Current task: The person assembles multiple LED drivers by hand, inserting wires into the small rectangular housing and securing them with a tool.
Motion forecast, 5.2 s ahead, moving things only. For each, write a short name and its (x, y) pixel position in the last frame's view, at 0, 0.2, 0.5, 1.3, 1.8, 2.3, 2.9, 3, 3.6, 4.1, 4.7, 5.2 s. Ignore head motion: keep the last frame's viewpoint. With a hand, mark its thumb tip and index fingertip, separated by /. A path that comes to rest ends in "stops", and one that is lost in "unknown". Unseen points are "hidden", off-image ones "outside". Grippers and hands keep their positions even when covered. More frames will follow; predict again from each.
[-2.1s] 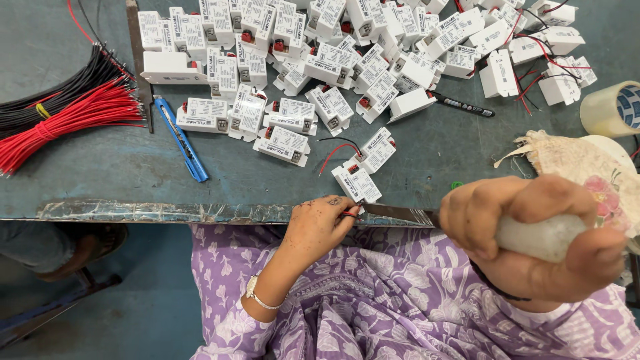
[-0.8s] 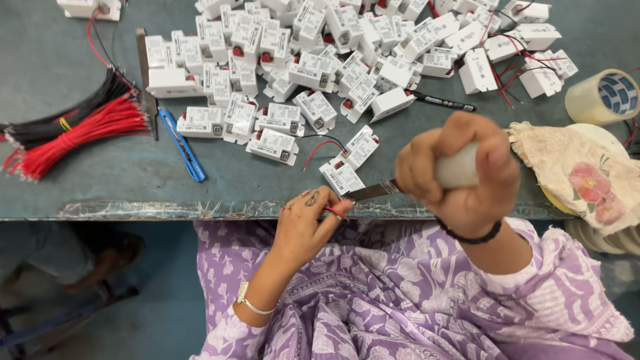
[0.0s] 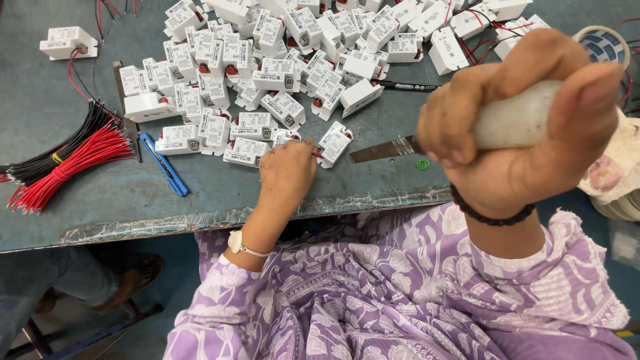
metal file with white handle: (450, 135) (427, 140) (376, 155) (350, 169) (352, 156) (383, 150) (401, 155) (399, 160) (364, 179) outside (458, 26) (376, 159)
white LED driver: (286, 141) (271, 144) stops
white LED driver: (334, 143) (335, 155) (339, 168) (326, 164) (325, 169) (322, 165) (315, 161) (314, 160) (290, 154) (315, 147) (323, 119) (298, 116)
white LED driver: (447, 50) (447, 50) (447, 50) (447, 50) (447, 50) (447, 50) (447, 50) (447, 50) (447, 50) (447, 50) (429, 33) (303, 156)
small bunch of red and black wires: (316, 153) (327, 175) (319, 197) (319, 197) (319, 193) (322, 193) (322, 196) (322, 196) (314, 192) (353, 177) (324, 141) (316, 192)
left hand: (312, 152)/(309, 148) (326, 175)/(323, 173) (329, 190)/(327, 187) (324, 190)/(324, 190) (324, 192)/(325, 192) (325, 192)/(325, 194) (325, 192)/(324, 194) (326, 192)/(323, 195) (318, 185)/(314, 190) (356, 171)/(348, 170) (322, 139)/(329, 144) (309, 166)/(307, 170)
right hand: (631, 77)/(507, 104) (558, 80)/(474, 115) (403, 116)/(394, 150) (441, 166)/(376, 142) (422, 128)/(404, 118) (475, 130)/(431, 120) (505, 135)/(441, 138) (500, 151)/(436, 145) (453, 190)/(404, 148) outside (437, 30)/(451, 17) (315, 138)/(327, 146)

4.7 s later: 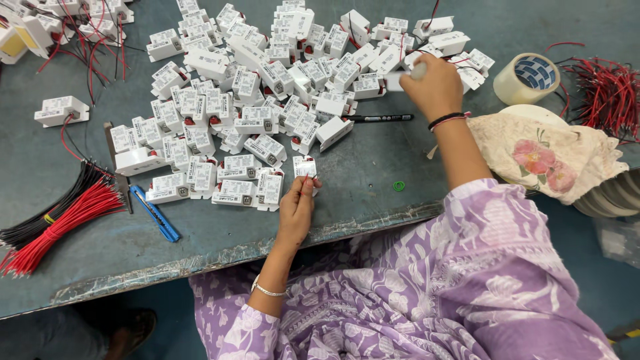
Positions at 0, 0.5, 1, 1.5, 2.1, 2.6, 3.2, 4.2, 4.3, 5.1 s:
metal file with white handle: (422, 72) (360, 197) (379, 185) (363, 176) (359, 202) (352, 178) (483, 105) (372, 144) (358, 159) (357, 145)
white LED driver: (305, 170) (276, 167) stops
white LED driver: (397, 81) (294, 200) (331, 205) (329, 205) (314, 198) (308, 196) (317, 156) stops
white LED driver: (423, 57) (423, 57) (423, 57) (423, 57) (423, 57) (423, 57) (423, 57) (309, 192) (314, 201) (317, 211)
small bunch of red and black wires: (313, 183) (310, 230) (320, 210) (328, 230) (336, 233) (358, 251) (324, 177) (294, 210) stops
left hand: (310, 181)/(318, 185) (301, 207)/(300, 211) (344, 211)/(317, 206) (341, 232)/(334, 224) (339, 230)/(337, 223) (367, 248)/(361, 239) (329, 174)/(323, 156) (323, 202)/(312, 176) (315, 211)/(310, 185) (306, 204)/(295, 216)
right hand: (404, 77)/(415, 65) (302, 183)/(315, 189) (396, 137)/(407, 154) (368, 138)/(382, 160) (398, 191)/(391, 204) (355, 157)/(366, 177) (451, 74)/(454, 58) (349, 163)/(354, 153) (337, 179)/(340, 168) (322, 162)/(341, 150)

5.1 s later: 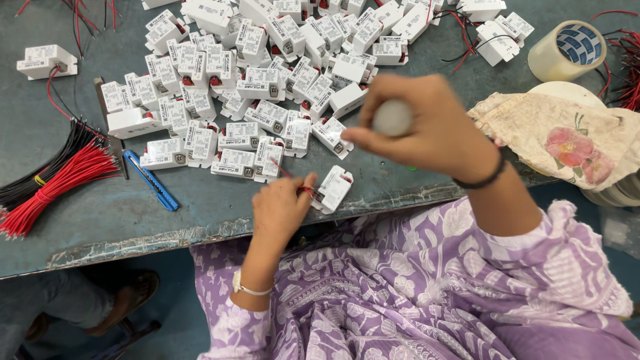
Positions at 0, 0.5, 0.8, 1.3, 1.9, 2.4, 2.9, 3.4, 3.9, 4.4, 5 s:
metal file with white handle: (392, 119) (405, 165) (394, 160) (400, 158) (418, 173) (419, 161) (421, 163) (394, 181) (395, 121) (510, 43) hidden
white LED driver: (332, 189) (344, 188) (350, 177) (348, 175) (347, 169) (348, 171) (347, 170) (343, 171) (345, 158) (354, 162) (313, 141)
white LED driver: (497, 47) (497, 47) (497, 47) (497, 47) (497, 47) (497, 47) (497, 47) (497, 47) (497, 47) (497, 47) (509, 16)
white LED driver: (514, 28) (514, 28) (514, 28) (514, 28) (514, 28) (514, 28) (514, 28) (514, 28) (514, 28) (514, 28) (531, 4)
small bunch of red and black wires: (305, 190) (323, 204) (341, 196) (341, 195) (345, 196) (345, 196) (345, 196) (347, 200) (345, 197) (333, 187) (334, 198)
left hand: (318, 181)/(305, 193) (328, 206)/(323, 197) (345, 201)/(341, 196) (346, 197)/(342, 195) (344, 200)/(343, 198) (350, 198)/(344, 198) (349, 198)/(343, 199) (345, 202)/(345, 198) (351, 198)/(346, 195) (351, 191)/(342, 163) (331, 197)/(338, 171)
right hand: (350, 137)/(372, 124) (486, 104)/(437, 119) (448, 111)/(421, 133) (472, 103)/(435, 126) (546, 181)/(453, 151) (538, 132)/(465, 120) (541, 139)/(476, 130) (498, 189)/(419, 159) (458, 34)/(419, 74) (489, 55)/(510, 32) (484, 47)/(526, 9)

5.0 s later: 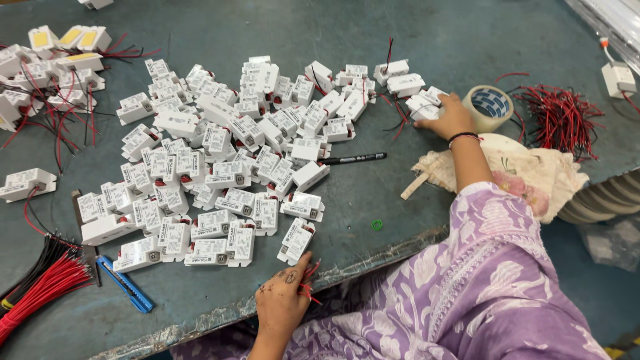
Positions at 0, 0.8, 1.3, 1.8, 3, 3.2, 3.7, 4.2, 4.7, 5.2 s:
metal file with white handle: hidden hidden hidden hidden hidden (336, 181) (339, 201) (342, 196) (347, 230) (339, 222)
white LED driver: (423, 108) (398, 107) (395, 104) (395, 120) (304, 250) (305, 246) (303, 255) (311, 256) (316, 254) (317, 246)
white LED driver: (437, 97) (420, 93) (417, 91) (405, 104) (397, 128) stops
small bunch of red and black wires: (309, 280) (299, 254) (297, 252) (295, 246) (291, 264) (294, 261) (286, 280) (286, 311) (309, 284) (313, 276)
left hand: (306, 279)/(309, 253) (303, 252)/(299, 233) (301, 247)/(299, 227) (300, 246)/(298, 228) (310, 259)/(294, 258) (309, 252)/(301, 262) (300, 272)/(295, 270) (293, 310)/(300, 309) (316, 277)/(313, 270) (320, 269)/(321, 262)
right hand: (418, 126)/(441, 96) (383, 116)/(404, 91) (381, 116)/(404, 94) (384, 133)/(401, 111) (292, 231)/(299, 207) (303, 195)/(308, 179) (342, 164)/(331, 161) (348, 161)/(350, 171) (379, 202)/(363, 190) (372, 199)/(357, 192)

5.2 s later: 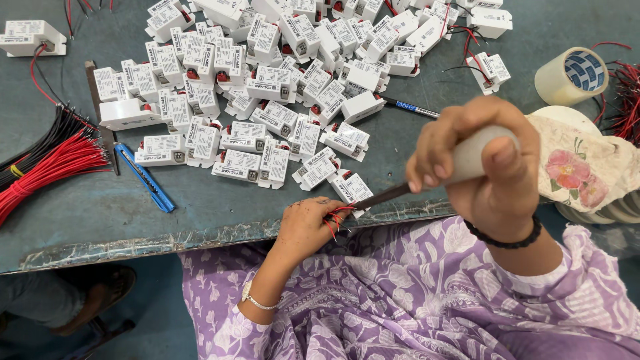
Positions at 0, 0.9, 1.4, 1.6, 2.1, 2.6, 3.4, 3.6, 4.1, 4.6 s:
metal file with white handle: (435, 172) (448, 176) (444, 223) (425, 222) (454, 162) (408, 125) (477, 60) (492, 45) (434, 162) (387, 177)
white LED driver: (351, 190) (352, 188) (348, 189) (347, 189) (347, 189) (347, 189) (347, 189) (346, 183) (289, 121) (245, 88)
white LED driver: (488, 71) (488, 71) (488, 71) (488, 71) (488, 71) (488, 71) (469, 53) (471, 45) (363, 153) (352, 192)
small bunch of red and black wires: (335, 219) (342, 223) (343, 234) (362, 265) (324, 243) (307, 244) (337, 214) (335, 188) (285, 136) (328, 218)
left hand: (346, 214)/(345, 206) (349, 220)/(351, 213) (355, 231)/(348, 228) (369, 264)/(360, 257) (323, 249)/(328, 249) (320, 235)/(326, 250) (357, 221)/(338, 195) (356, 206)/(323, 156) (309, 141)/(273, 104) (338, 201)/(333, 194)
right hand: (512, 152)/(468, 137) (582, 174)/(508, 137) (592, 298)/(501, 219) (537, 277)/(470, 207) (534, 139)/(494, 125) (349, 122)/(354, 101) (459, 68)/(474, 57) (477, 43)/(490, 39) (370, 153)/(378, 145) (358, 191)/(378, 180)

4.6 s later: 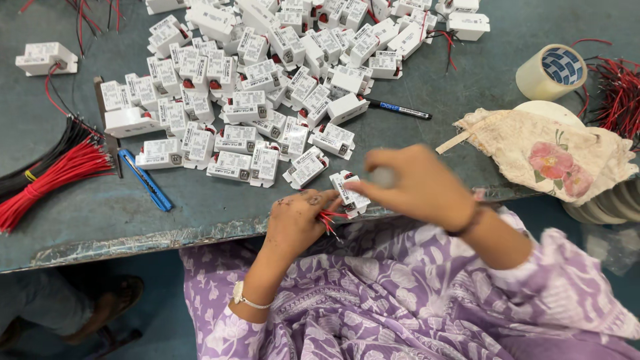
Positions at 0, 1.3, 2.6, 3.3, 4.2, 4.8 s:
metal file with white handle: (383, 178) (451, 175) (399, 164) (547, 93) (568, 63) (566, 86)
white LED driver: (350, 193) (350, 184) (345, 184) (338, 124) hidden hidden
small bunch of red and black wires: (329, 219) (335, 225) (323, 235) (327, 133) outside (454, 89)
white LED driver with wires: (468, 25) (468, 25) (468, 25) (468, 25) (468, 25) (489, 88)
white LED driver with wires: (457, 6) hidden hidden hidden outside (521, 62)
white LED driver with wires: (408, 40) (408, 40) (408, 40) (408, 40) (425, 65) (438, 83)
white LED driver with wires: (424, 21) (424, 21) (424, 21) (424, 21) outside (449, 51)
left hand: (339, 203)/(334, 196) (344, 211)/(338, 205) (324, 234)/(327, 223) (338, 153)/(310, 103) outside (441, 89)/(464, 84)
right hand: (355, 192)/(374, 181) (552, 155)/(507, 154) (455, 124)/(437, 136) (627, 17)/(601, 53) (607, 34)/(589, 59) (625, 42)/(601, 70)

